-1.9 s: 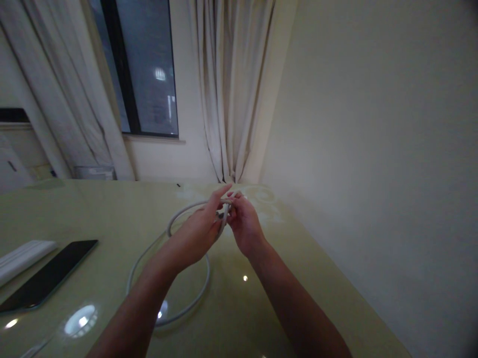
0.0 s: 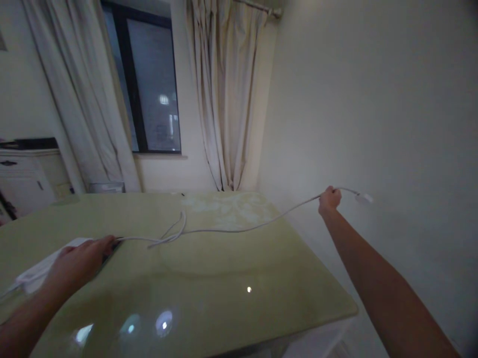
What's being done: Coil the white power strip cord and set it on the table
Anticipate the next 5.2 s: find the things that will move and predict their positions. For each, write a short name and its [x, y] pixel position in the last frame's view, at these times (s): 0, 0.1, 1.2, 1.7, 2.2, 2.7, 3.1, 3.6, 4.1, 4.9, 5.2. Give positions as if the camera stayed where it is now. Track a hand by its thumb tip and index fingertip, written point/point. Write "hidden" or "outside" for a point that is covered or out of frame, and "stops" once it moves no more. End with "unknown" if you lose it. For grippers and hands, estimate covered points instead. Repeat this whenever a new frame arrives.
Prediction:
white power strip with cord: [179, 234] [185, 232] [216, 255] [216, 252] [209, 244] [208, 236] [197, 219] [202, 232] [203, 235] [209, 233] [205, 224]
left hand: [109, 246]/[115, 245] [132, 236]/[131, 240] [190, 223]/[189, 228] [207, 240]/[210, 236] [200, 227]/[194, 229] [199, 226]/[197, 227] [170, 208]/[162, 213] [176, 204]/[170, 207] [188, 204]/[189, 196] [195, 198]/[193, 203] [201, 197]/[196, 199]
right hand: [329, 183]/[327, 187] [323, 178]/[322, 183] [235, 216]/[232, 221] [229, 221]/[229, 217] [200, 276]/[206, 272] unknown

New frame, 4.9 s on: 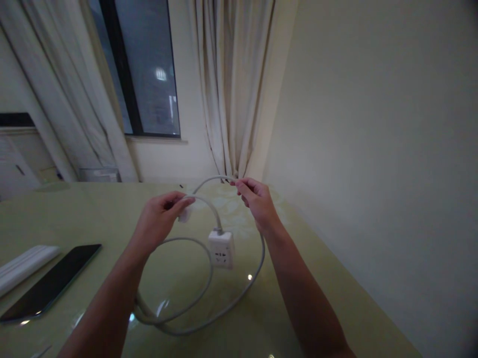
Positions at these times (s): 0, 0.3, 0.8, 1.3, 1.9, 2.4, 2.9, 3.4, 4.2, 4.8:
white power strip with cord: [213, 251] [207, 242] [213, 261] [208, 254] [214, 253] [205, 231] [204, 230] [211, 221] [219, 207] [225, 202]
left hand: [193, 199]/[190, 205] [201, 199]/[194, 201] [206, 204]/[203, 203] [191, 212]/[181, 225] [187, 227]/[183, 234] [196, 196]/[207, 188] [195, 196]/[203, 199] unknown
right hand: [236, 181]/[231, 185] [216, 198]/[219, 197] [216, 200]/[217, 203] [224, 197]/[226, 202] [246, 178]/[244, 181] [216, 193]/[219, 185] [207, 204]/[203, 198] [232, 183]/[238, 190] [256, 169]/[251, 183] [260, 175]/[256, 190]

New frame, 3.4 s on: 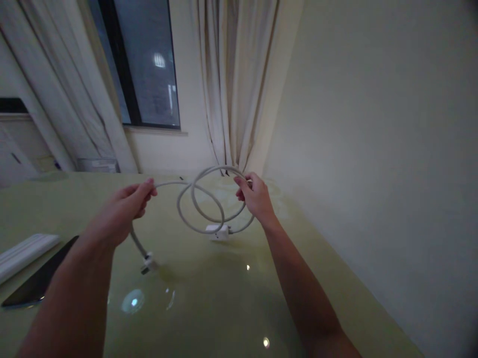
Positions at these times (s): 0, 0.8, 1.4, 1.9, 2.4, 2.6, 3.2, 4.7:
white power strip with cord: [213, 214] [221, 200] [227, 195] [165, 199] [159, 214] [159, 216] [159, 216] [200, 215]
right hand: [234, 176]/[240, 183] [259, 162]/[254, 176] [264, 168]/[259, 184] [216, 192]/[214, 189] [197, 230]/[198, 219] [208, 237]/[206, 233] [232, 243]/[230, 246] [242, 208]/[236, 204]

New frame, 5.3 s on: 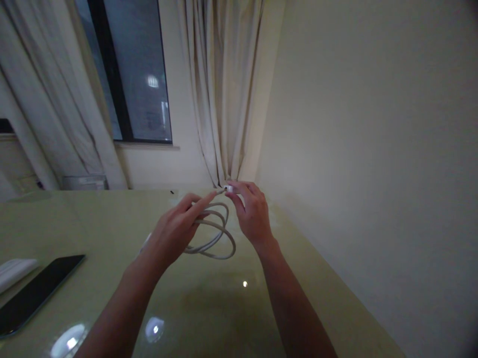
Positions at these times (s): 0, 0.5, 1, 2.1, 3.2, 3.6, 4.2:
white power strip with cord: [203, 229] [185, 269] [205, 243] [187, 219] [188, 218] [173, 235] [184, 221]
left hand: [203, 214]/[214, 196] [185, 198]/[179, 209] [204, 209]/[200, 216] [173, 196]/[164, 186] [179, 198]/[175, 196] [168, 206]/[172, 198] [179, 204]/[171, 210]
right hand: [227, 192]/[226, 183] [225, 202]/[222, 200] [217, 206]/[217, 200] [165, 278]/[184, 260] [166, 259]/[171, 254] [179, 243]/[180, 246] [233, 190]/[228, 202]

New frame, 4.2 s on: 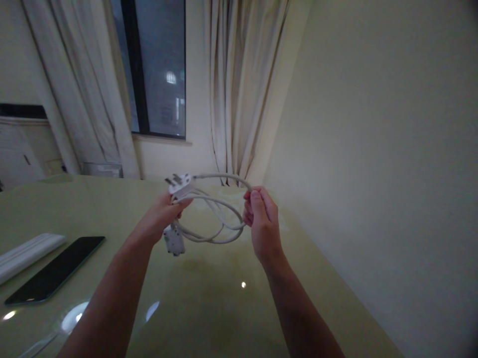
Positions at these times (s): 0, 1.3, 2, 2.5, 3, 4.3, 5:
white power strip with cord: [198, 216] [217, 207] [207, 213] [201, 211] [210, 210] [198, 217] [228, 233]
left hand: [195, 198]/[187, 203] [193, 179]/[191, 170] [176, 183]/[174, 183] [179, 175]/[170, 173] [207, 187]/[206, 175] [194, 183]/[195, 182] [239, 214]/[239, 221]
right hand: [253, 190]/[246, 201] [291, 187]/[281, 214] [274, 188]/[274, 215] [214, 214]/[209, 223] [239, 194]/[234, 206] [175, 229]/[190, 199] [236, 190]/[238, 212]

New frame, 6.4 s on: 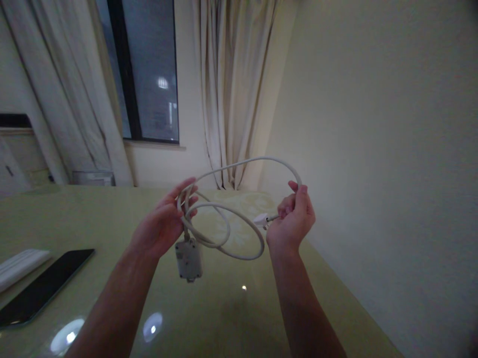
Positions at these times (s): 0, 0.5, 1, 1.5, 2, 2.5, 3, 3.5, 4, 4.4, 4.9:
white power strip with cord: [213, 224] [220, 226] [213, 228] [191, 224] [193, 228] [215, 240] [215, 240] [201, 239] [210, 257] [213, 245] [214, 232]
left hand: [186, 210]/[192, 182] [201, 226]/[201, 183] [210, 213]/[204, 183] [196, 199]/[191, 186] [204, 201]/[200, 192] [226, 236]/[224, 207] [241, 233]/[233, 226] [231, 220]/[211, 173] [224, 235]/[218, 182] [226, 216]/[217, 179] [233, 226]/[215, 181]
right hand: [307, 183]/[290, 183] [296, 180]/[282, 176] [275, 184]/[256, 188] [265, 190]/[248, 196] [263, 189]/[247, 196] [279, 182]/[263, 184] [232, 197]/[227, 208] [217, 208]/[214, 214] [214, 212]/[208, 207] [227, 197]/[223, 201] [227, 197]/[225, 199]

